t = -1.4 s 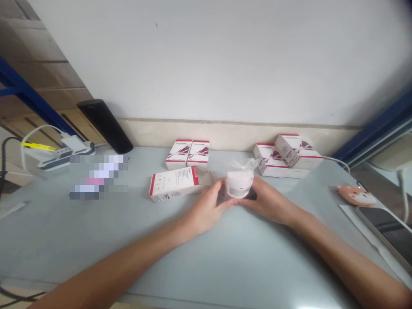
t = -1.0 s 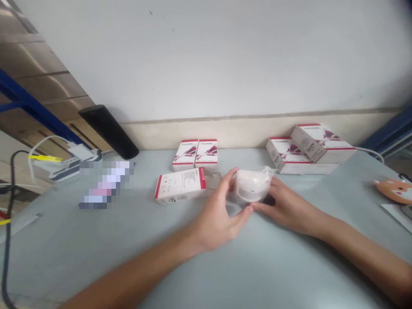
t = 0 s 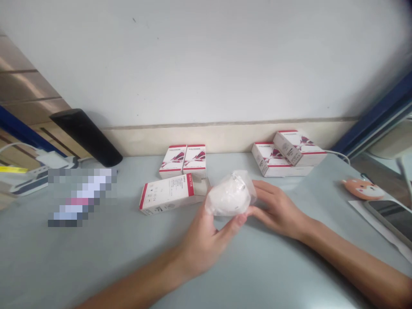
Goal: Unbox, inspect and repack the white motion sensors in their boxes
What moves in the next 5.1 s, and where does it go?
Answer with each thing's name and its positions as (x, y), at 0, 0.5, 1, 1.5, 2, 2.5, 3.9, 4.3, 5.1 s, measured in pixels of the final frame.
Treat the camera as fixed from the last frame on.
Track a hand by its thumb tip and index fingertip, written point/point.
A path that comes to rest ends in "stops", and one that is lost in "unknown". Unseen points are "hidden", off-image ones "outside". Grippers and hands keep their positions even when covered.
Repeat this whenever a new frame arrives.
white motion sensor in plastic bag: (229, 197) (222, 188) (225, 188) (240, 188) (236, 198) (237, 211) (232, 188) (230, 185) (239, 189)
left hand: (244, 216)/(239, 201) (222, 191)/(220, 175) (232, 198)/(214, 172) (234, 206)/(225, 183) (236, 207)/(226, 185) (234, 201)/(233, 198) (213, 179)/(232, 177) (225, 187)/(235, 190) (234, 204)/(235, 175)
right hand: (241, 215)/(239, 207) (250, 183)/(248, 195) (250, 184)/(252, 192) (259, 173)/(262, 181) (252, 177)/(255, 189) (248, 182)/(252, 195) (254, 175)/(259, 191) (255, 177)/(258, 190) (258, 170)/(261, 185)

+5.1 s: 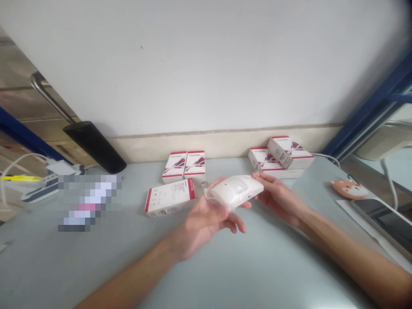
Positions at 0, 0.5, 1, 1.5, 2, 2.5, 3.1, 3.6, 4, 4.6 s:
white motion sensor in plastic bag: (236, 191) (234, 193) (228, 196) (242, 177) (240, 178) (246, 181) (270, 189) (265, 167) (221, 205) (217, 200)
white and red sensor box: (170, 197) (170, 197) (170, 197) (177, 195) (193, 212) (203, 216) (206, 214) (194, 204) (184, 200) (184, 200)
left hand: (230, 203)/(231, 178) (228, 196)/(227, 190) (223, 188)/(228, 194) (203, 202)/(205, 185) (228, 212)/(221, 187) (233, 211)/(225, 181) (234, 217)/(232, 201) (223, 207)/(226, 190) (236, 208)/(212, 175) (215, 183)/(220, 190)
right hand: (251, 174)/(256, 186) (255, 177)/(258, 173) (239, 205)/(235, 178) (251, 176)/(251, 198) (245, 190)/(240, 200) (244, 203)/(246, 196) (255, 216)/(270, 193) (265, 180)/(262, 175) (231, 232)/(226, 199) (246, 214)/(236, 208)

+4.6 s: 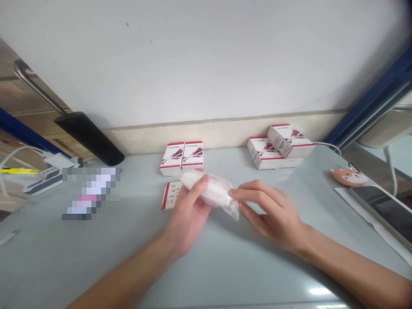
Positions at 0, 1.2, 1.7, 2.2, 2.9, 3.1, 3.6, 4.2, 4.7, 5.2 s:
white motion sensor in plastic bag: (211, 190) (233, 190) (226, 196) (223, 187) (224, 190) (217, 189) (220, 189) (224, 198) (222, 193) (220, 191)
left hand: (209, 173)/(214, 180) (230, 210)/(236, 178) (229, 203)/(232, 177) (227, 201)/(229, 173) (211, 200)/(232, 178) (215, 200)/(223, 172) (217, 192)/(224, 178) (219, 195)/(238, 197) (220, 197)/(229, 177) (211, 183)/(225, 175)
right hand: (240, 203)/(229, 197) (253, 181)/(250, 174) (246, 188)/(237, 177) (251, 171)/(249, 177) (245, 175)/(247, 176) (245, 173)/(242, 176) (253, 176)/(244, 155) (252, 186)/(247, 182) (248, 173)/(245, 178) (243, 174)/(247, 177)

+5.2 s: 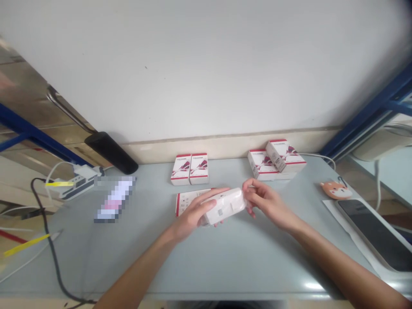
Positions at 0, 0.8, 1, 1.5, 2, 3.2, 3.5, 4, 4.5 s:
white motion sensor in plastic bag: (224, 206) (231, 213) (230, 210) (226, 204) (230, 204) (232, 185) (234, 185) stops
white and red sensor box: (190, 203) (190, 203) (190, 203) (190, 203) (190, 203) (214, 217) (212, 213) (214, 211) (215, 210)
left hand: (217, 200)/(228, 191) (224, 228)/(240, 206) (224, 223)/(239, 208) (211, 212)/(234, 209) (228, 218)/(224, 187) (231, 218)/(226, 193) (230, 218)/(236, 203) stops
right hand: (242, 193)/(245, 195) (243, 193)/(244, 191) (242, 192)/(242, 187) (242, 196)/(240, 199) (249, 193)/(233, 189) (241, 208)/(235, 193) (241, 206)/(236, 192) (241, 206)/(232, 197) (241, 202)/(243, 171)

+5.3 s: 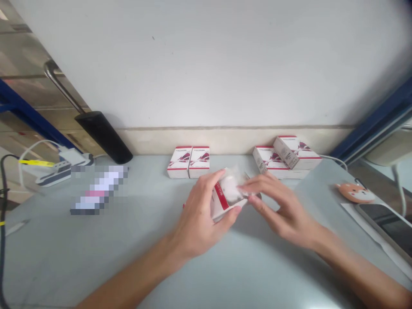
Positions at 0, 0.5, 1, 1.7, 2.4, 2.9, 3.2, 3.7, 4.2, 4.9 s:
white and red sensor box: (217, 203) (220, 204) (235, 202) (242, 222) (244, 206) (228, 199) (230, 191) (216, 187) (181, 156) (176, 152)
left hand: (235, 207)/(226, 172) (231, 208)/(227, 205) (240, 214)/(233, 184) (255, 240)/(238, 195) (248, 224)/(247, 194) (240, 217)/(232, 185) (237, 211)/(233, 181) (209, 175)/(210, 162) (164, 158)/(174, 156) (172, 159)/(171, 152)
right hand: (253, 198)/(240, 192) (245, 211)/(241, 200) (250, 214)/(256, 177) (253, 224)/(244, 202) (255, 214)/(245, 191) (236, 219)/(227, 187) (239, 214)/(247, 170) (229, 217)/(227, 185) (189, 170)/(177, 158) (224, 167)/(216, 153)

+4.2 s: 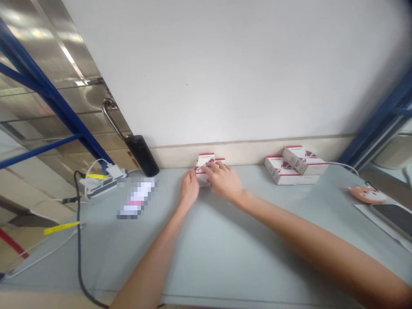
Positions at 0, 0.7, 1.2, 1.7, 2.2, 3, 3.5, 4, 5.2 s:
white and red sensor box: (279, 170) (279, 170) (266, 169) (266, 169) (256, 177) (264, 195) (257, 198) (251, 196) (249, 188)
left hand: (191, 168)/(197, 167) (198, 169)/(195, 164) (198, 168)/(195, 165) (198, 169)/(195, 164) (239, 181)/(229, 170) (262, 212)/(255, 186) (255, 204)/(260, 204) (246, 201)/(246, 206) (248, 193)/(250, 199)
right hand: (213, 177)/(202, 168) (242, 174)/(234, 163) (276, 180)/(266, 167) (270, 176)/(268, 166) (265, 169)/(255, 176) (286, 172)/(278, 192) (279, 176)/(270, 172) (271, 192)/(264, 190) (274, 191)/(263, 188)

